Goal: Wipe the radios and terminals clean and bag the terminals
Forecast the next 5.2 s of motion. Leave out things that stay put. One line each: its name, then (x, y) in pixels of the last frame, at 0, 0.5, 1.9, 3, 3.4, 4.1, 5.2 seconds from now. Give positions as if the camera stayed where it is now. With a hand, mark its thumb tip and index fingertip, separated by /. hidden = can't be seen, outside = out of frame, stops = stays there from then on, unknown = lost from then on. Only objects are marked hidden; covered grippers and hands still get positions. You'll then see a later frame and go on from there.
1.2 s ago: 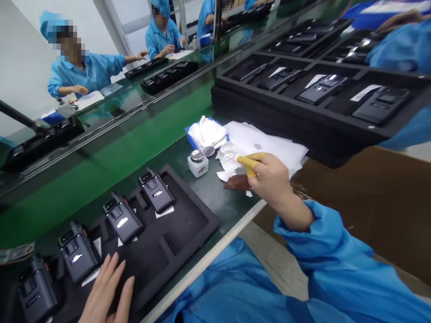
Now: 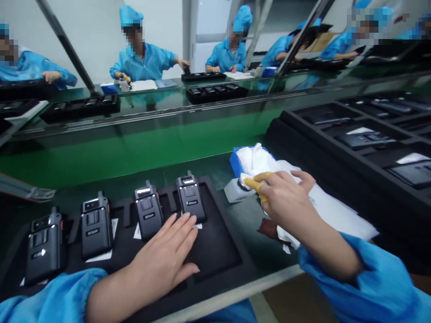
small white wipe: (233, 186) (189, 174) (198, 199) (140, 192) (160, 182) (143, 219) (240, 184)
left hand: (197, 261)/(198, 230) (200, 260)/(197, 228) (196, 261)/(196, 229) (165, 280)/(163, 243) (164, 280)/(162, 243) (158, 274)/(160, 241) (106, 298)/(111, 260)

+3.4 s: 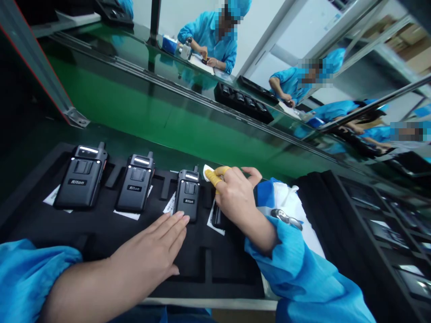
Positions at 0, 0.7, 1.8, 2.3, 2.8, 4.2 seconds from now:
small white wipe: (207, 172) (182, 200) (282, 215) (136, 159) (150, 155) (108, 160)
left hand: (180, 264)/(187, 230) (178, 257)/(186, 227) (142, 263)/(147, 226) (133, 245)/(136, 216) (131, 239)/(138, 213) (100, 233)/(106, 208)
right hand: (215, 179)/(208, 183) (197, 206)/(193, 211) (289, 216)/(285, 223) (153, 159)/(144, 161) (155, 157)/(151, 161) (116, 165)/(112, 173)

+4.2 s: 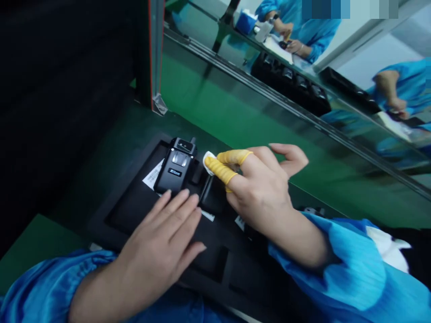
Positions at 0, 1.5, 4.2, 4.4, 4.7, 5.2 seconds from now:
black foam tray: (212, 235) (212, 235) (208, 223) (212, 225) (230, 239) (251, 258)
small white wipe: (208, 161) (178, 148) (327, 288) stops
left hand: (198, 236)/(201, 212) (176, 220)/(179, 197) unknown
right hand: (223, 172)/(205, 174) (190, 149)/(191, 159) (321, 306)/(333, 286) (323, 306)/(335, 283) (318, 297)/(323, 277) (351, 310)/(367, 283)

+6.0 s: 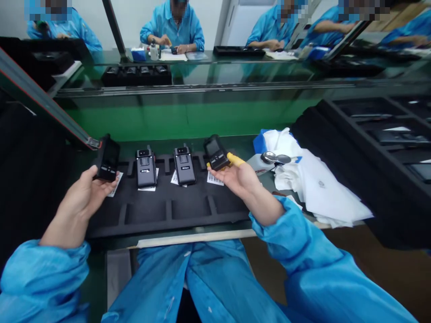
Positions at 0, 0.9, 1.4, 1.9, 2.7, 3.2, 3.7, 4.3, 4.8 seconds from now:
black handheld radio: (108, 159) (110, 169) stops
black handheld radio: (184, 166) (184, 166) (185, 165) (181, 157) (186, 162) stops
small white wipe: (292, 204) (292, 204) (292, 204) (292, 204) (292, 204) (297, 201) (274, 154) (218, 151) (225, 149)
left hand: (99, 170)/(108, 167) (98, 183)/(91, 174) (156, 181)/(136, 160) (141, 165)/(153, 168) (152, 186)/(137, 167) (226, 212)/(231, 203) (240, 210)/(234, 189) (239, 212)/(229, 186) (239, 211)/(229, 188)
right hand: (227, 156)/(222, 155) (214, 171)/(218, 152) (182, 179)/(195, 156) (190, 164)/(181, 166) (224, 177)/(215, 160) (304, 209)/(296, 203) (288, 159)/(276, 162) (223, 155)/(222, 160) (230, 150)/(224, 156)

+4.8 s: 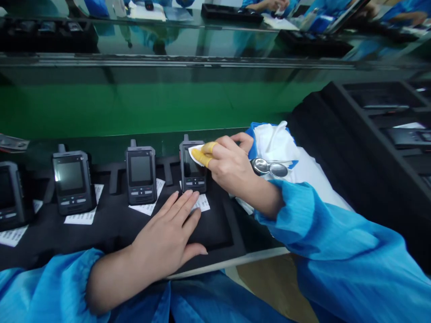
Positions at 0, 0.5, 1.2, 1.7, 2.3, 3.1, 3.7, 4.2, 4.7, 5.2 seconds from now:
small white wipe: (195, 154) (192, 148) (160, 167) (131, 175) (142, 156) (97, 172) (71, 163) (94, 169) (61, 178) (27, 206)
left hand: (208, 250)/(199, 210) (206, 247)/(198, 210) (163, 263)/(151, 214) (159, 264)/(149, 211) (156, 258)/(148, 211) (93, 252)/(90, 218) (93, 249)/(91, 216) (89, 245)/(90, 215) (32, 254)/(33, 231) (29, 246)/(33, 223)
right hand: (202, 157)/(196, 163) (206, 153)/(193, 158) (168, 162)/(158, 165) (137, 176)/(144, 182) (148, 162)/(150, 166) (107, 166)/(97, 172) (73, 172)/(89, 177) (96, 171)/(102, 177) (69, 178)/(59, 183) (19, 205)/(43, 205)

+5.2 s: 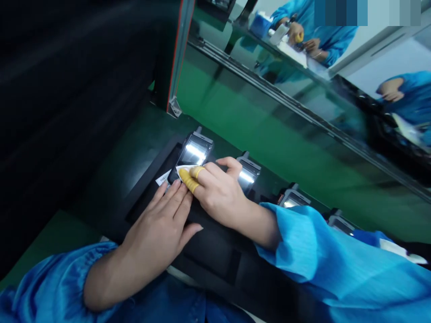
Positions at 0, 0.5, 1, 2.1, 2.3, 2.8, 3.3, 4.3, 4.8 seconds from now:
black handheld radio: (341, 225) (341, 225) (341, 225) (341, 225) (341, 225) (341, 225) (341, 225) (341, 247) hidden
small white wipe: (183, 170) (186, 142) (190, 173) outside outside hidden hidden hidden hidden
left hand: (199, 220)/(191, 193) (196, 218)/(191, 193) (185, 214)/(188, 198) unknown
right hand: (193, 172)/(192, 177) (195, 152)/(194, 161) (199, 182)/(197, 188) outside outside outside unknown

